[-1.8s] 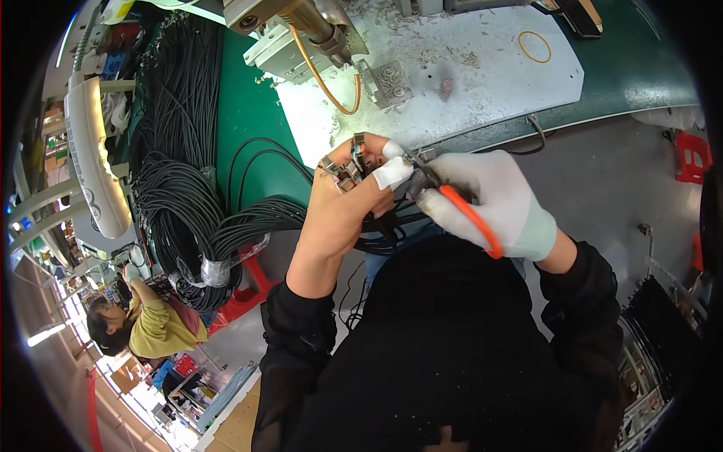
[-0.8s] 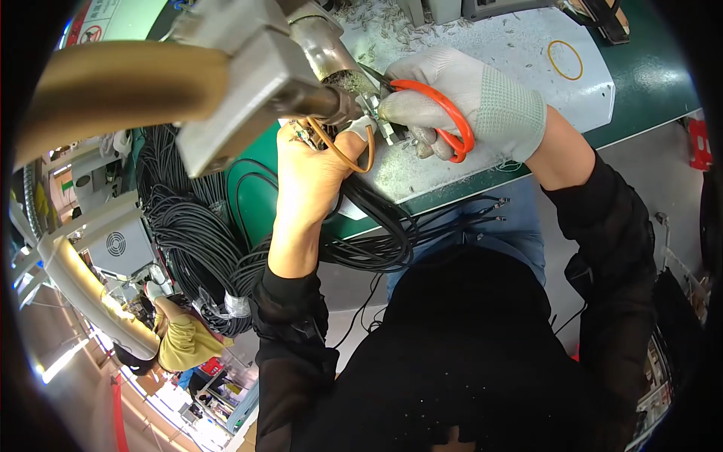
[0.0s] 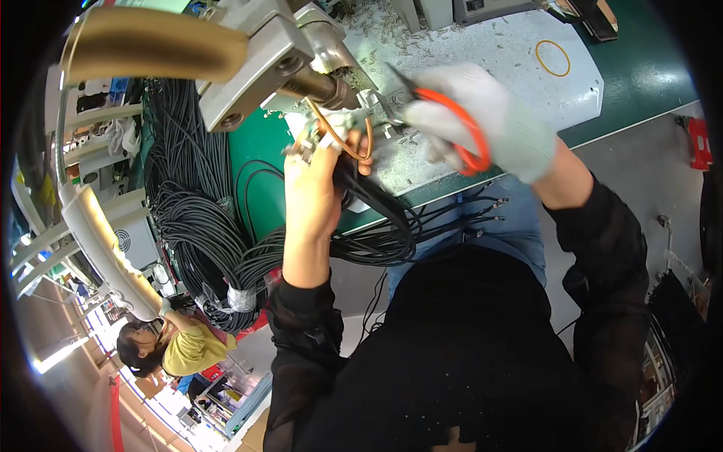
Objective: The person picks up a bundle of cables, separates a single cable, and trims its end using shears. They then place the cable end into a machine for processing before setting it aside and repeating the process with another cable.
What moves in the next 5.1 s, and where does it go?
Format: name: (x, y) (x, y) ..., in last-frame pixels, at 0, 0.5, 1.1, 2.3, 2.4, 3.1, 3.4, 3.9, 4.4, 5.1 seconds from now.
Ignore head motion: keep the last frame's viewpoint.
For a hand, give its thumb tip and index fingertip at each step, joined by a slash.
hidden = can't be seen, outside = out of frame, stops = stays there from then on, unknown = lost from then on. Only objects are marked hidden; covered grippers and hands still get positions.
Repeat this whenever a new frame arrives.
orange-handled shears: (445, 104) (441, 245) (521, 210) (483, 243) (481, 243) (485, 233) (487, 209) (435, 219) (488, 223) (465, 234)
bundle of black cables with metal plugs: (378, 229) (392, 273) (386, 270) (380, 261) (380, 262) (397, 268) (375, 253) (378, 256) (381, 280) (391, 271)
single black cable with metal plug: hidden hidden hidden (420, 204) (420, 205) (407, 201) (356, 185) (378, 201) (383, 215) (394, 199)
left hand: (342, 135)/(349, 130) (394, 225)/(406, 177) (449, 241)/(473, 224) (440, 210)/(420, 194) (441, 210)/(420, 194) (427, 203)/(410, 184) (369, 181)/(364, 175) (390, 200)/(389, 186) (396, 222)/(395, 207) (401, 201)/(396, 192)
right hand: (419, 122)/(428, 133) (422, 248)/(412, 223) (488, 210)/(490, 238) (471, 237)/(469, 213) (469, 245)/(467, 218) (452, 252)/(449, 241) (457, 200)/(459, 198) (428, 198)/(423, 181) (459, 227)/(461, 193) (452, 213)/(452, 188)

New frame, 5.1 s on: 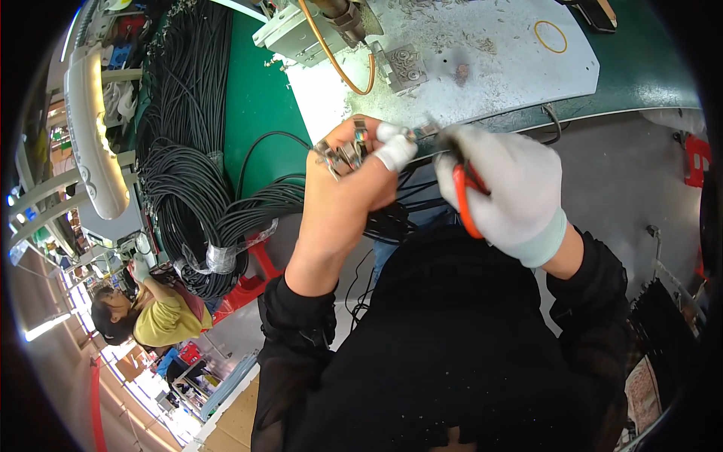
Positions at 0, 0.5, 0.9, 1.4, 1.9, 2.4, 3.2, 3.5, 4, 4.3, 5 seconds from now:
orange-handled shears: (461, 183) (423, 56) (439, 50) (469, 52) (425, 54) (426, 51) (458, 182) (508, 154) (476, 174) (478, 194) (483, 198)
bundle of black cables with metal plugs: (382, 220) (372, 181) (368, 175) (371, 174) (376, 174) (374, 175) (346, 200) (359, 202) (385, 197) (368, 190) (375, 200)
single black cable with metal plug: (390, 147) (347, 80) (351, 86) (352, 81) (354, 80) (352, 84) (381, 114) stops
left hand: (397, 146)/(392, 139) (358, 79)/(355, 74) (351, 87)/(350, 86) (359, 80)/(356, 85) (369, 80)/(362, 72) (372, 86)/(364, 70) (437, 188)/(436, 167) (427, 183)/(422, 163) (402, 151)/(388, 139) (429, 151)/(414, 134) (421, 168)/(409, 145)
right hand: (448, 163)/(449, 134) (389, 59)/(409, 79) (410, 81)/(422, 86) (435, 69)/(449, 86) (388, 57)/(413, 76) (392, 68)/(411, 78) (450, 154)/(459, 134) (477, 171)/(476, 182) (470, 153)/(476, 122) (455, 191)/(461, 172) (458, 203)/(470, 189)

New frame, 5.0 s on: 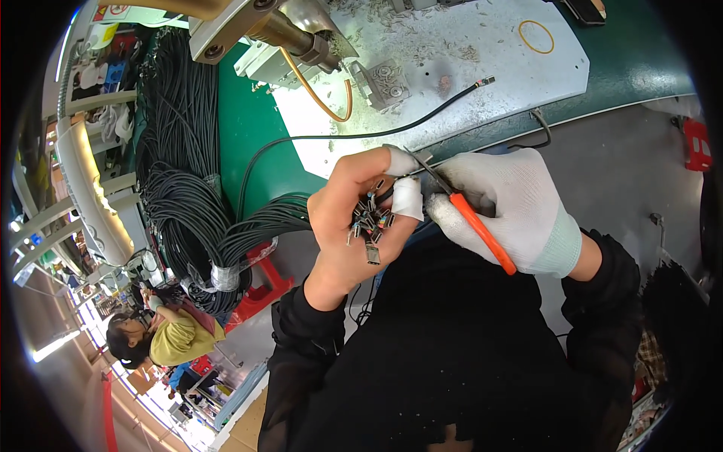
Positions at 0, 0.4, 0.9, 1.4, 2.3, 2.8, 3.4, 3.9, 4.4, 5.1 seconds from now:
orange-handled shears: (467, 211) (443, 198) (451, 102) (407, 64) (418, 69) (467, 152) (475, 213) (469, 177) (464, 177) (445, 204)
bundle of black cables with metal plugs: (359, 220) (354, 215) (356, 209) (359, 190) (363, 196) (366, 227) (357, 230) (353, 221) (350, 230) (345, 220)
single black cable with metal plug: hidden hidden hidden hidden hidden hidden hidden hidden (383, 202) (374, 181)
left hand: (404, 185)/(388, 166) (400, 173)/(382, 165) (336, 128)/(330, 118) (346, 95)/(340, 90) (347, 102)/(343, 102) (385, 182)/(392, 160) (383, 190)/(386, 161) (403, 198)/(393, 142) (394, 220)/(381, 160) (399, 180)/(382, 164)
right hand: (441, 218)/(453, 203) (442, 179)/(448, 163) (422, 102)/(434, 107) (367, 77)/(390, 90) (396, 80)/(408, 85) (439, 159)/(444, 159) (444, 236)/(448, 222) (455, 157)/(457, 141) (441, 175)/(452, 173) (451, 181)/(447, 166)

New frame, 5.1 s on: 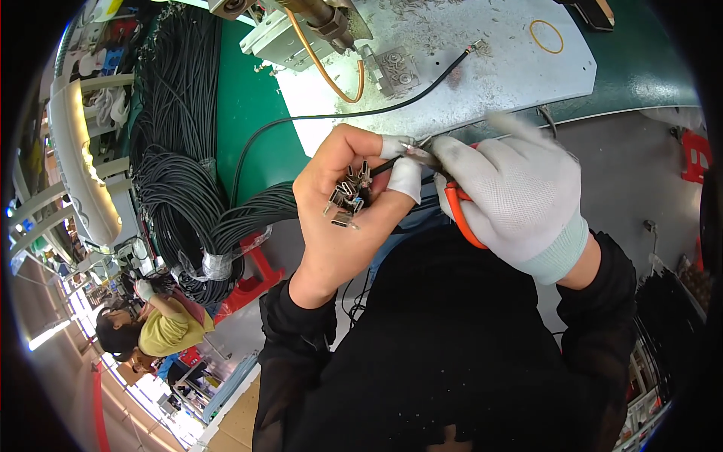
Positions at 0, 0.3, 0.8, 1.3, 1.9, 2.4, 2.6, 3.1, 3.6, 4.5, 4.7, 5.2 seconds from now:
orange-handled shears: (453, 194) (472, 208) (452, 197) (446, 71) (415, 46) (414, 55) (413, 54) (499, 119) (452, 197) (479, 186) (464, 201) (460, 193)
bundle of black cables with metal plugs: (350, 206) (356, 214) (371, 214) (364, 192) (363, 175) (364, 176) (364, 179) (363, 202) (367, 213) (372, 203) (373, 199) (376, 195)
single black cable with metal plug: (382, 167) (384, 182) (370, 164) (338, 97) (344, 82) (343, 83) (343, 87) (391, 102) stops
left hand: (407, 167)/(391, 150) (405, 167)/(394, 155) (401, 156)/(387, 139) (348, 93)/(347, 85) (355, 80)/(351, 79) (354, 85)/(350, 79) (354, 86)/(349, 82) (375, 170)/(378, 154) (426, 206)/(424, 143) (422, 171)/(409, 155) (432, 171)/(417, 160) (420, 159)/(402, 149)
right hand: (459, 172)/(457, 155) (442, 217)/(449, 209) (433, 183)/(435, 173) (412, 72)/(431, 79) (376, 66)/(397, 71) (391, 92)/(383, 78) (383, 81)/(387, 81) (468, 126)/(477, 113) (435, 192)/(439, 170) (462, 161)/(470, 155) (463, 180)/(474, 169) (446, 175)/(458, 168)

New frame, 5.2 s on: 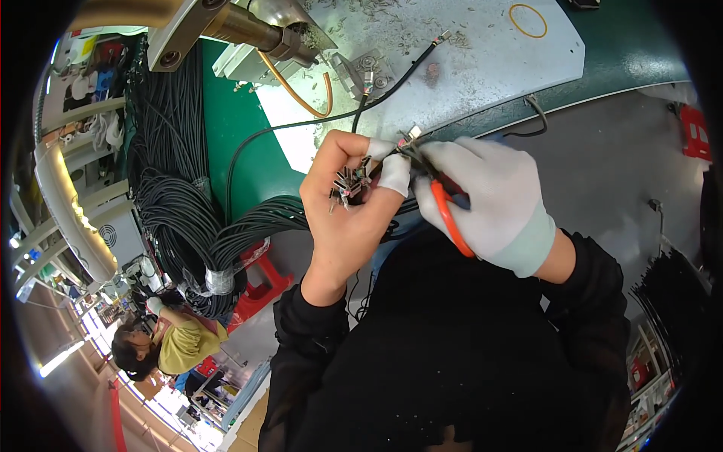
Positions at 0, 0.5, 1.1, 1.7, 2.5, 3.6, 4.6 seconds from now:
orange-handled shears: (441, 197) (444, 173) (384, 57) (388, 63) (492, 114) (468, 169) (474, 207)
bundle of black cables with metal plugs: (356, 206) (360, 216) (349, 196) (348, 191) (348, 215) (350, 234) (363, 217)
single black cable with metal plug: (378, 167) (349, 145) (311, 89) (317, 95) (397, 122) stops
left hand: (398, 165)/(378, 157) (369, 138)/(364, 133) (325, 87)/(322, 87) (328, 96)/(325, 89) (352, 166)/(360, 150) (393, 201)/(412, 193) (413, 170)/(400, 152)
right hand: (425, 179)/(437, 171) (411, 172)/(415, 181) (351, 73)/(371, 83) (359, 87)/(368, 95) (451, 118)/(469, 112) (427, 175)/(435, 198) (455, 198)/(466, 187)

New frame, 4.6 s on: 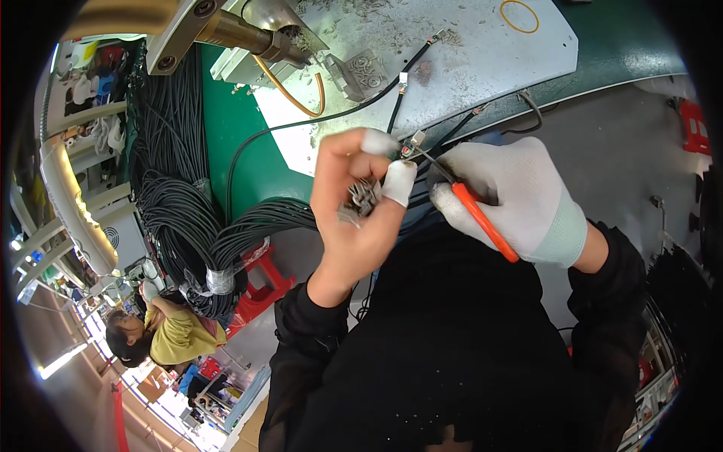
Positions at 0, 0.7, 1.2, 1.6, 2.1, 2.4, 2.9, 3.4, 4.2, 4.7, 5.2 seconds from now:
orange-handled shears: (468, 201) (433, 181) (385, 64) (378, 51) (378, 60) (378, 56) (461, 82) (465, 150) (430, 194) (427, 199) (449, 145)
bundle of black cables with metal plugs: (357, 212) (361, 212) (350, 196) (345, 188) (341, 185) (342, 187) (335, 201) (344, 213) (339, 205) (337, 210) (346, 212)
left hand: (407, 165)/(392, 148) (377, 147)/(366, 142) (324, 91)/(321, 89) (319, 87)/(315, 88) (320, 88)/(316, 81) (322, 89)/(320, 82) (288, 127)/(297, 125) (394, 194)/(382, 162) (387, 165)/(362, 152) (386, 169)/(366, 158) (335, 137)/(328, 137)
right hand: (448, 193)/(459, 181) (406, 182)/(410, 178) (348, 67)/(376, 80) (336, 60)/(365, 78) (345, 77)/(365, 86) (344, 83)/(353, 84) (429, 82)/(450, 79) (425, 156)/(443, 162) (428, 173)/(425, 150) (405, 199)/(414, 179) (411, 139)/(424, 146)

